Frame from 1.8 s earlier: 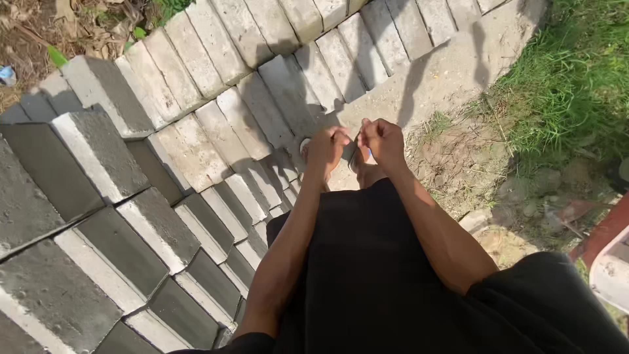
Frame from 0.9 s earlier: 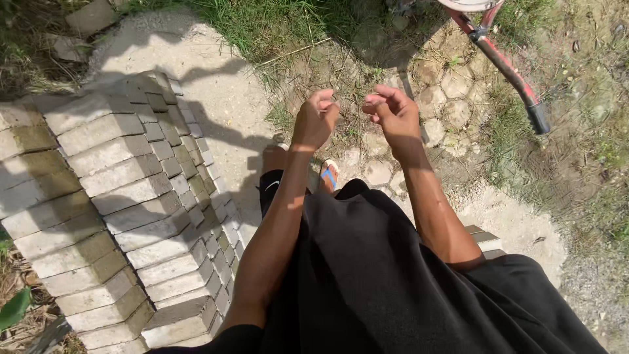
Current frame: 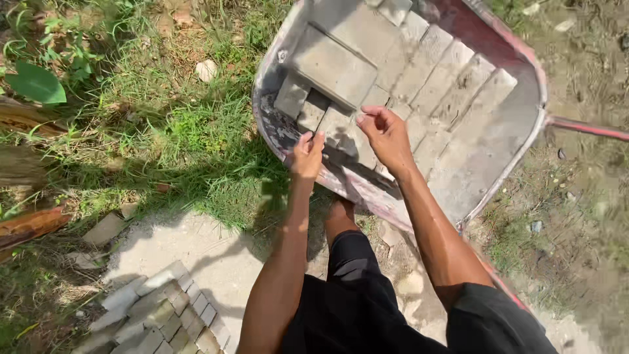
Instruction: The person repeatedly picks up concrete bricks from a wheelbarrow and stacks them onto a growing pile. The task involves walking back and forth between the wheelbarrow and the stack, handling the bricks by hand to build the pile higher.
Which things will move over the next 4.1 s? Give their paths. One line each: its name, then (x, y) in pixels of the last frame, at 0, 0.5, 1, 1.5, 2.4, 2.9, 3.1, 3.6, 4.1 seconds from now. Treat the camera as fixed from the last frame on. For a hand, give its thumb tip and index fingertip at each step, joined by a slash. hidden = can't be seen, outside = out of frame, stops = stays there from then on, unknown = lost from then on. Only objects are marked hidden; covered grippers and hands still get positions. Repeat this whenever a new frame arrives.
gray concrete brick: (332, 67) (333, 75) (311, 101) (226, 333) outside outside stops
gray concrete brick: (359, 28) (351, 29) (344, 45) (265, 270) outside outside outside outside outside
left hand: (323, 134)/(310, 136) (336, 91)/(325, 99) (323, 108)/(290, 135) (238, 320)/(219, 324) outside outside outside outside outside
right hand: (361, 119)/(364, 110) outside/(348, 16) (351, 66)/(356, 39) (263, 289)/(270, 254) outside outside outside outside outside

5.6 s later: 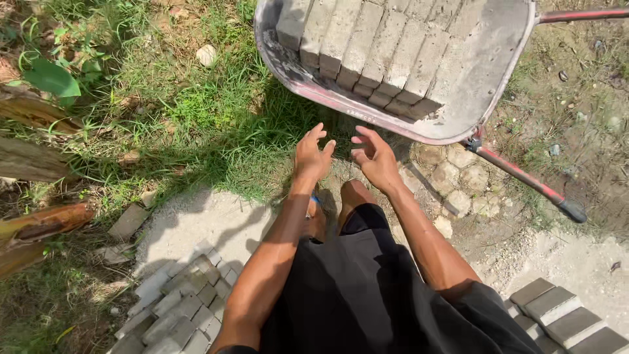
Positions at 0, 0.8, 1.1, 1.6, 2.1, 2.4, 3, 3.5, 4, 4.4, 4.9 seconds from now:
gray concrete brick: (295, 20) outside (304, 3) (252, 115) outside outside outside outside outside outside outside
gray concrete brick: hidden outside outside (287, 54) (241, 316) outside outside outside outside stops
left hand: (332, 141)/(321, 124) (315, 19)/(285, 2) (313, 35)/(287, 18) (271, 120)/(261, 143) outside outside outside outside outside outside outside
right hand: (357, 155)/(357, 130) outside outside (315, 56)/(293, 22) (253, 338)/(235, 327) outside outside outside outside outside outside

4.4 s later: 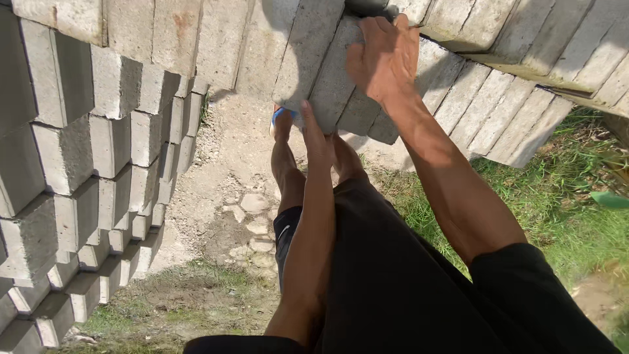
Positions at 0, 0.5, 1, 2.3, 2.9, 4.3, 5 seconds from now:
gray concrete brick: (337, 79) (304, 137) (313, 136) (336, 65) (336, 57) stops
gray concrete brick: (366, 103) (345, 64) (354, 53) (371, 76) stops
gray concrete brick: hidden hidden hidden hidden hidden outside (456, 353)
left hand: (302, 103)/(313, 99) (276, 153)/(283, 157) (281, 159)/(287, 152) (312, 115)/(308, 130) (429, 230)/(424, 219) outside (446, 351)/(454, 337)
right hand: (366, 44)/(369, 52) (318, 138)/(316, 110) (340, 92)/(353, 74) (449, 85)/(427, 88) (425, 226)/(422, 224) outside outside/(445, 347)

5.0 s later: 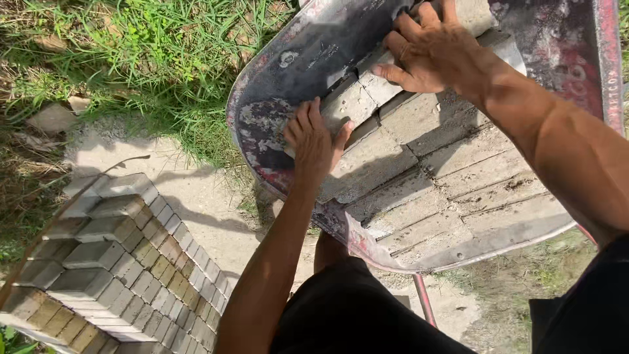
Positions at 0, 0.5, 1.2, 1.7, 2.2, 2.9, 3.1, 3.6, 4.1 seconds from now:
gray concrete brick: (334, 113) (330, 112) (151, 325) outside outside outside stops
gray concrete brick: (428, 47) (399, 60) (164, 352) outside outside (118, 347) outside stops
left hand: (349, 126)/(317, 101) (338, 140)/(311, 105) (180, 328)/(150, 323) outside outside outside outside outside outside
right hand: (375, 74)/(399, 41) (420, 65)/(405, 31) (190, 322)/(205, 304) outside outside (118, 333)/(124, 325) (121, 346)/(127, 330) outside outside

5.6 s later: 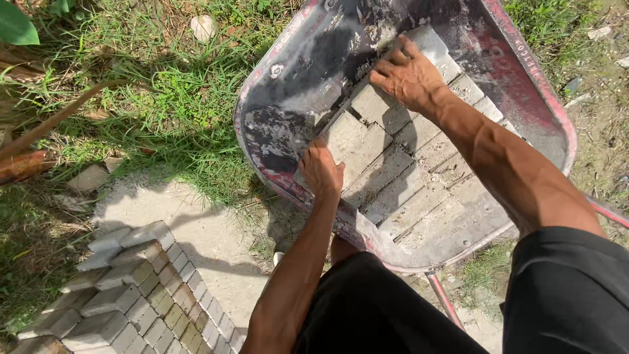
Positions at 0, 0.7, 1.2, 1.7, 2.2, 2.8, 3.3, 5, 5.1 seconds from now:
gray concrete brick: (339, 143) (198, 305) outside outside outside stops
gray concrete brick: (403, 74) (210, 274) outside outside outside stops
gray concrete brick: hidden hidden hidden hidden hidden outside hidden (282, 161) (232, 203)
gray concrete brick: hidden hidden hidden hidden hidden outside hidden (323, 111) (293, 133)
left hand: (344, 162)/(322, 143) outside outside outside outside outside outside/(224, 330) (290, 190)/(266, 166) (255, 221)/(219, 207)
right hand: (398, 97)/(381, 78) (204, 327)/(186, 298) outside outside (114, 350)/(119, 338) outside (265, 349)/(255, 336) (315, 109)/(316, 93) (330, 112)/(301, 105)

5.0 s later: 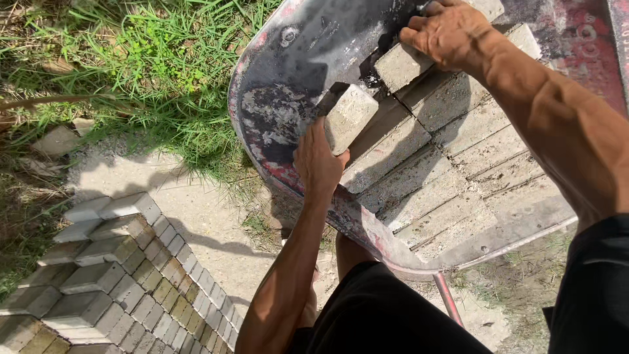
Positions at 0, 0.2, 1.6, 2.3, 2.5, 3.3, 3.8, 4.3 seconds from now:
gray concrete brick: (349, 118) (293, 173) outside outside outside outside hidden hidden
gray concrete brick: (423, 49) (387, 78) outside outside (62, 349) (62, 349) hidden hidden
left hand: (348, 156)/(320, 123) (315, 197)/(269, 175) outside outside outside (204, 339)/(205, 322) (370, 235)/(353, 214) (411, 158)/(376, 136)
right hand: (404, 47)/(401, 25) (446, 51)/(400, 37) outside outside outside/(55, 343) (218, 340)/(217, 339) (430, 259)/(431, 246) unknown

